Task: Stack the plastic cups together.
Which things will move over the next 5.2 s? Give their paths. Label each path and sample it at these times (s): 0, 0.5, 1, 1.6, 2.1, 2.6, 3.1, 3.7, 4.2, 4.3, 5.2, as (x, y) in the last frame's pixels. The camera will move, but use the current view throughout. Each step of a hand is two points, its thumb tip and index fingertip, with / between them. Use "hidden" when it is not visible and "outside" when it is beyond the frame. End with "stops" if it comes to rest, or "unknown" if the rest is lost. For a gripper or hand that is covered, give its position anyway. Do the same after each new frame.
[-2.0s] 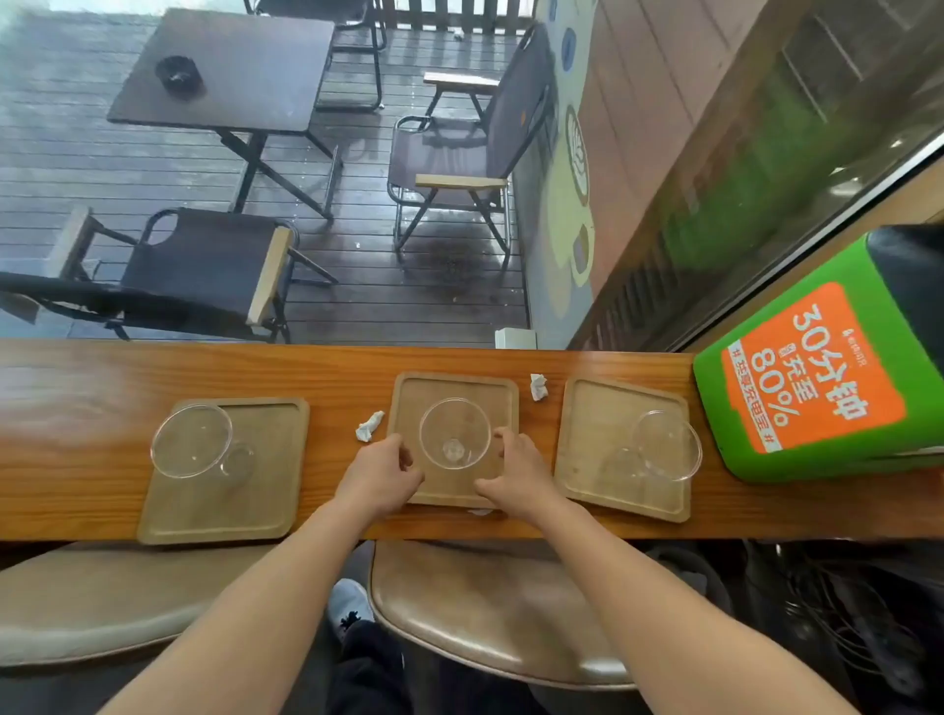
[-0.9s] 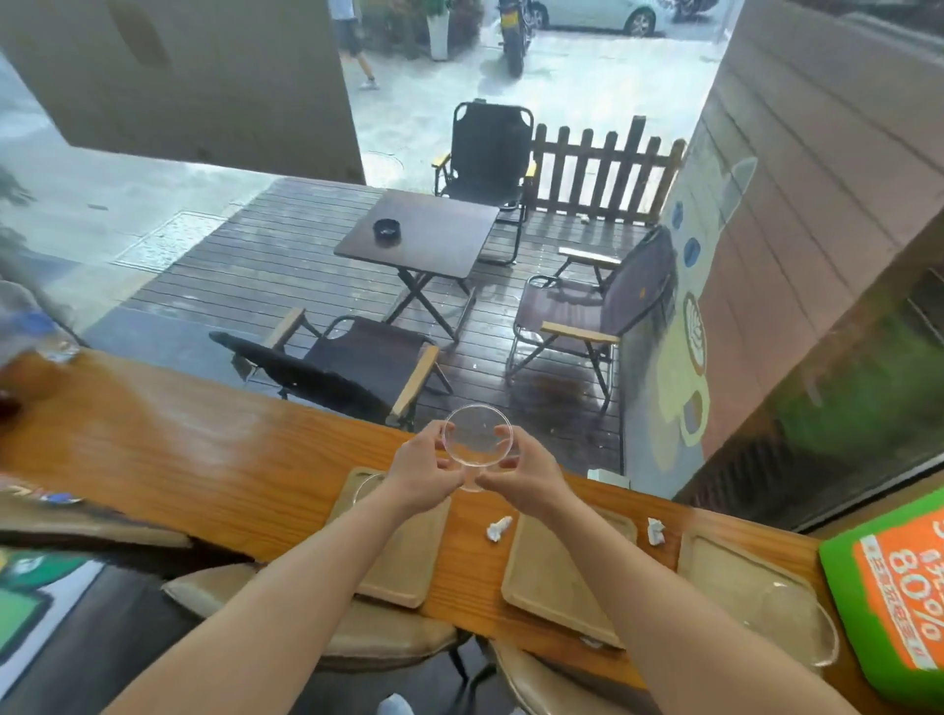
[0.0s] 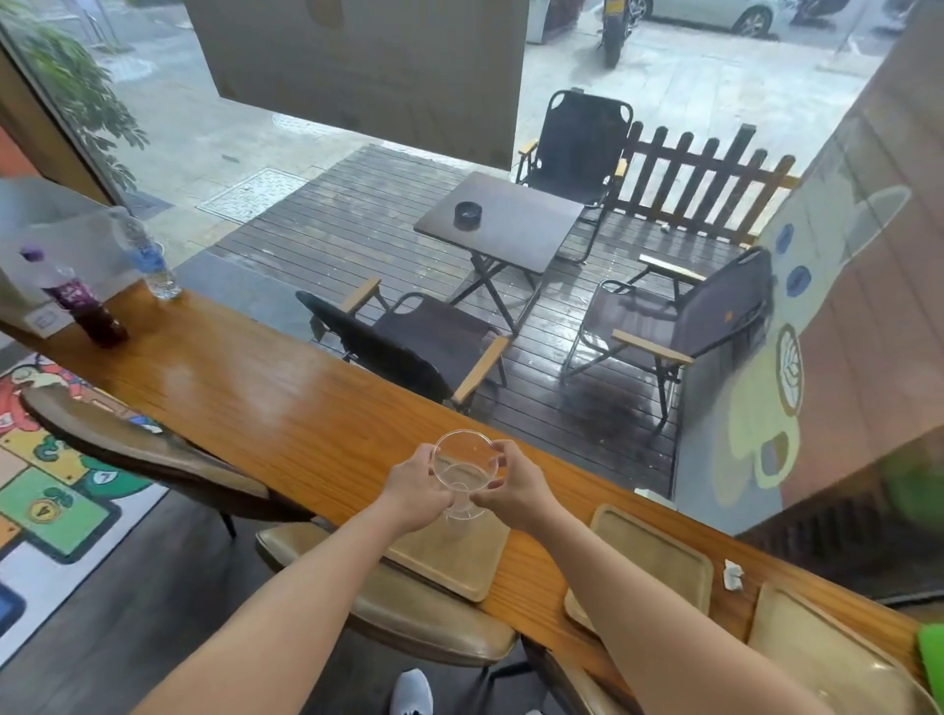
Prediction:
clear plastic cup: (465, 466) (461, 484) stops
clear plastic cup: (880, 712) (880, 712) (880, 712) (880, 712) (880, 712) (880, 712) (875, 711) (708, 519) (525, 440) (506, 434) (463, 474)
left hand: (452, 492)/(445, 454) (448, 505)/(437, 456) (449, 506)/(445, 471) (573, 486)/(570, 468) (786, 662)/(785, 653) outside/(818, 699) outside/(872, 677) (711, 560)/(682, 503) (531, 473)/(506, 430) (508, 466)/(486, 425) (451, 498)/(445, 461)
right hand: (467, 499)/(488, 443) (464, 506)/(488, 456) (476, 512)/(481, 476) (609, 512)/(617, 505) (792, 695)/(799, 697) outside outside/(898, 711) (693, 563)/(708, 519) (510, 486)/(529, 441) (488, 477)/(511, 435) (461, 511)/(473, 465)

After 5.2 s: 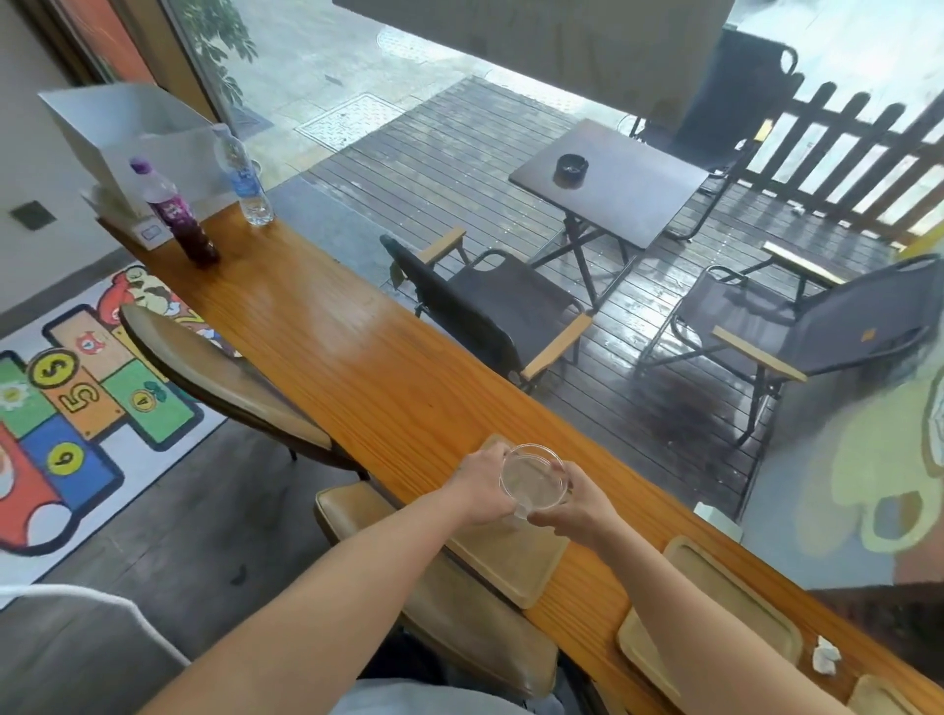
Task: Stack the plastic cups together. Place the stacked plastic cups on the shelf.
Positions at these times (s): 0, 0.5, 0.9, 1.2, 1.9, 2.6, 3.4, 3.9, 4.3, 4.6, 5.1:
clear plastic cup: (529, 485) (529, 485) (529, 485) (527, 492) (567, 498) outside hidden hidden hidden hidden hidden
clear plastic cup: (528, 492) (528, 492) (528, 492) (525, 496) (565, 504) outside hidden hidden hidden hidden hidden
clear plastic cup: (533, 478) (528, 487) (527, 487) (529, 488) (570, 494) outside hidden hidden hidden hidden hidden
left hand: (517, 504)/(515, 459) (515, 508)/(514, 452) (488, 508)/(497, 457) (489, 518)/(504, 465) (553, 535)/(555, 471) outside unknown
right hand: (525, 519)/(544, 468) (521, 536)/(546, 468) (530, 546)/(571, 489) (518, 536)/(565, 494) (526, 515)/(581, 493) outside unknown

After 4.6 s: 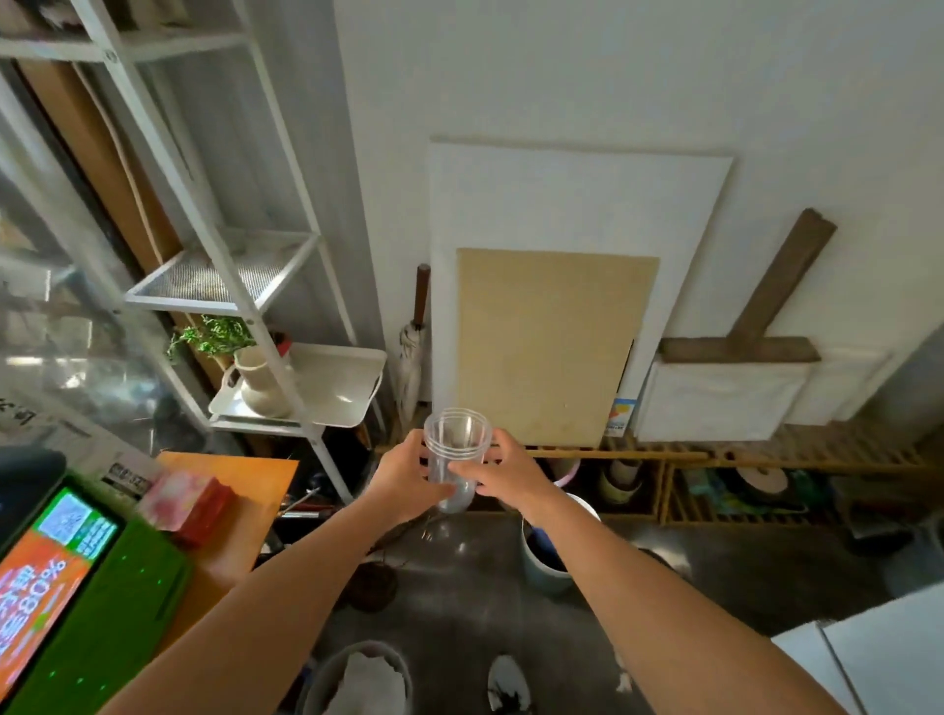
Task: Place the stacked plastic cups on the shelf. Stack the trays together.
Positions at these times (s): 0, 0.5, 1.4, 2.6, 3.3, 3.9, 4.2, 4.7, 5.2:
clear plastic cup: (457, 453) (467, 374) (352, 327) (345, 357) (353, 334) hidden hidden hidden hidden
clear plastic cup: (456, 467) (469, 384) (353, 328) (346, 359) (355, 336) hidden hidden hidden hidden
clear plastic cup: (457, 442) (466, 367) (351, 325) (344, 356) (352, 332) hidden hidden hidden hidden
left hand: (459, 485)/(438, 439) (470, 407)/(449, 379) (368, 349)/(341, 338) (350, 381)/(325, 374) (328, 396)/(320, 396) outside outside outside unknown
right hand: (446, 462)/(469, 437) (463, 384)/(469, 374) (358, 352)/(361, 328) (366, 376)/(362, 358) (335, 375)/(337, 375) outside/(260, 713) outside outside outside

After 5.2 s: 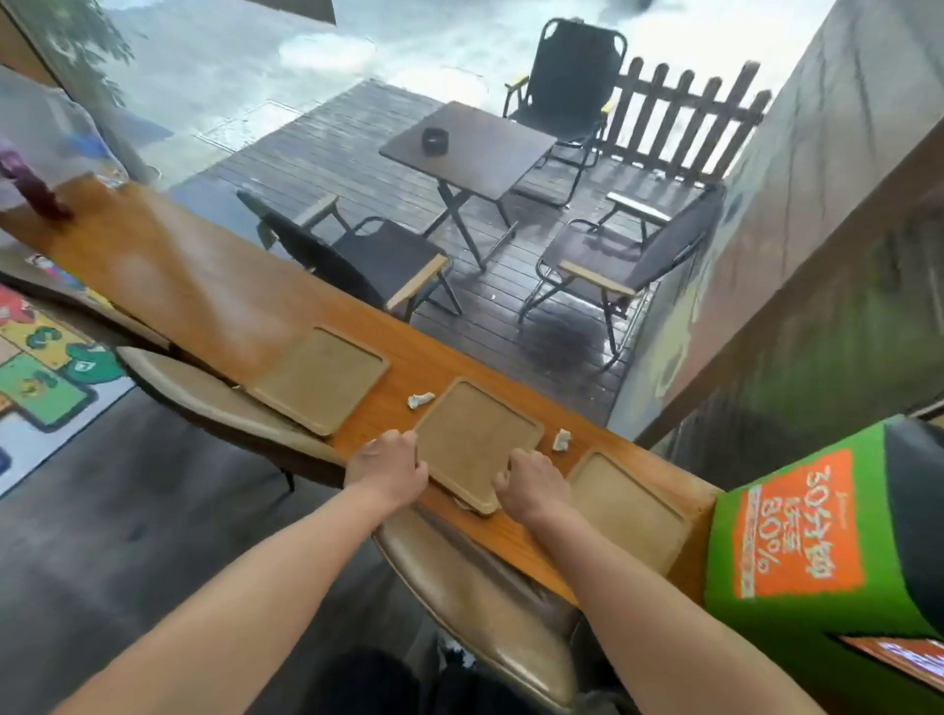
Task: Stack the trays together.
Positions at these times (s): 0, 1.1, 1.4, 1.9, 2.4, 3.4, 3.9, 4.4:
square wooden tray: (475, 442) (471, 441) (475, 420) (407, 361) (335, 371) (324, 377) (325, 379) (337, 370)
left hand: (425, 452)/(415, 452) (438, 414)/(422, 417) (440, 391)/(428, 396) (366, 333)/(360, 340) (300, 341)/(291, 346) (266, 358)/(273, 365) (270, 357)/(272, 365) (293, 346)/(288, 349)
right hand: (502, 468)/(509, 473) (497, 451)/(515, 482) (508, 430)/(529, 454) (426, 381)/(448, 397) (344, 385)/(362, 401) (324, 377)/(361, 402) (332, 380)/(355, 403) (342, 373)/(365, 395)

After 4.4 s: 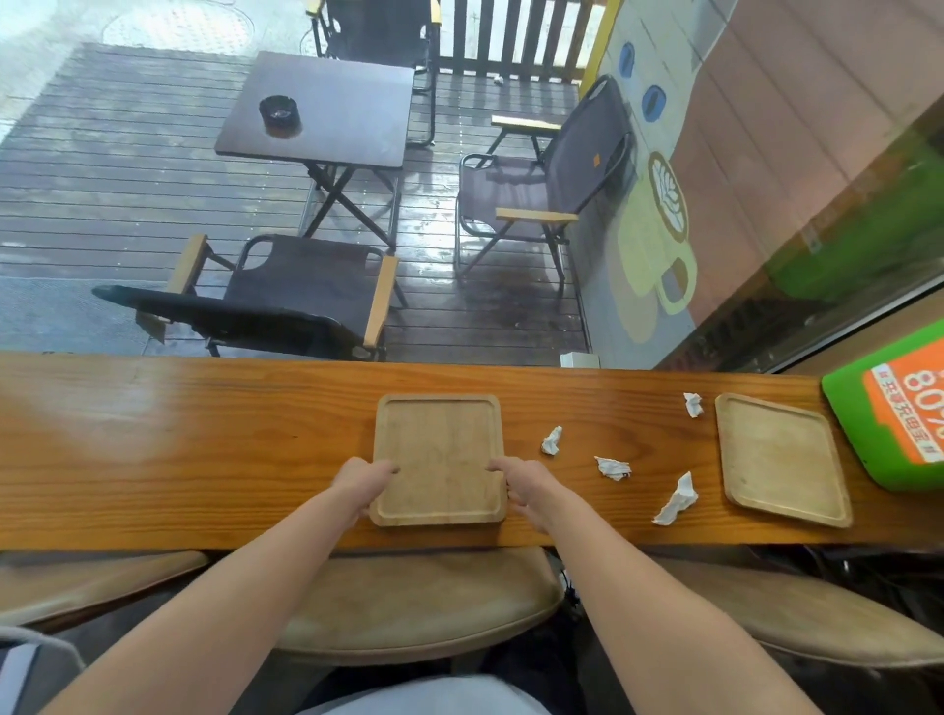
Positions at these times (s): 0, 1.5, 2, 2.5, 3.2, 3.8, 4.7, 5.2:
square wooden tray: (782, 458) (780, 455) (767, 466) (730, 453) (465, 439) (443, 452) stops
left hand: (393, 465)/(373, 470) (757, 455)/(736, 439) (751, 450)/(707, 446) (723, 426)/(684, 422) (435, 421)/(403, 425) (399, 449)/(377, 449) (388, 458)/(383, 459) (394, 453)/(376, 466)
right hand: (486, 466)/(503, 471) (845, 486)/(850, 486) (830, 475)/(836, 502) (791, 464)/(790, 484) (520, 435)/(538, 445) (499, 468)/(507, 461) (491, 473)/(500, 468) (481, 466)/(498, 472)

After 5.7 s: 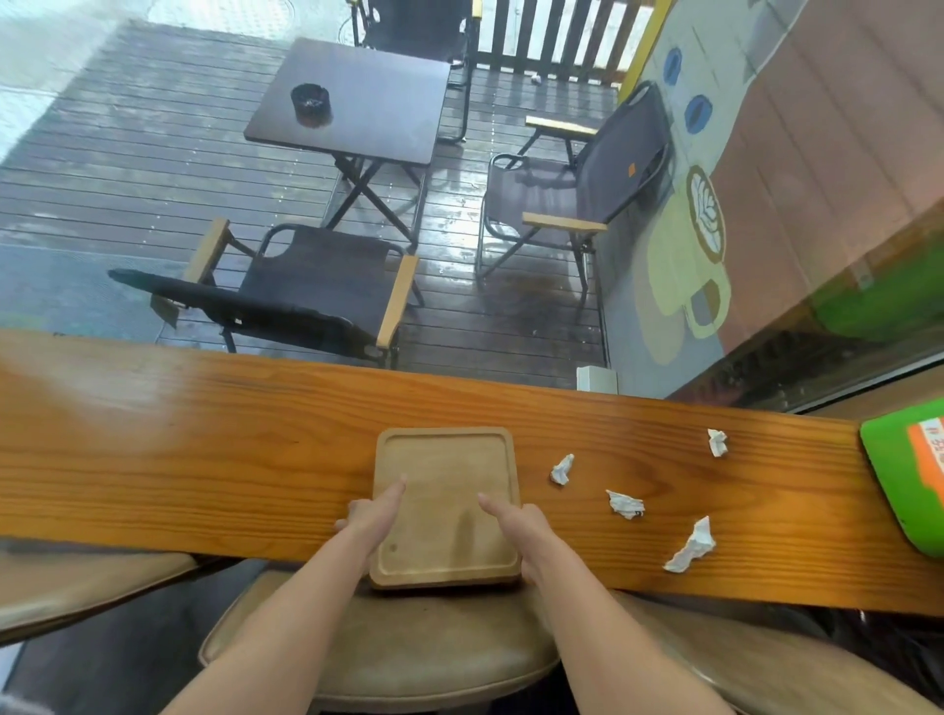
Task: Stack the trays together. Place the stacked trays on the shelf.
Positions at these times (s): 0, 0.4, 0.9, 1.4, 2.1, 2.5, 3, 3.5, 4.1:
square wooden tray: (445, 510) (450, 508) (454, 509) (533, 444) outside outside outside outside outside
square wooden tray: (445, 516) (450, 514) (454, 516) (532, 451) outside outside outside outside outside
square wooden tray: (445, 504) (451, 503) (455, 505) (538, 442) outside outside outside outside outside
left hand: (402, 468)/(359, 505) (407, 478)/(378, 503) (411, 501)/(401, 512) (487, 415)/(475, 427) outside outside outside outside outside
right hand: (480, 492)/(523, 512) (481, 494)/(520, 507) (484, 515)/(516, 518) (574, 446)/(594, 450) outside outside outside outside outside

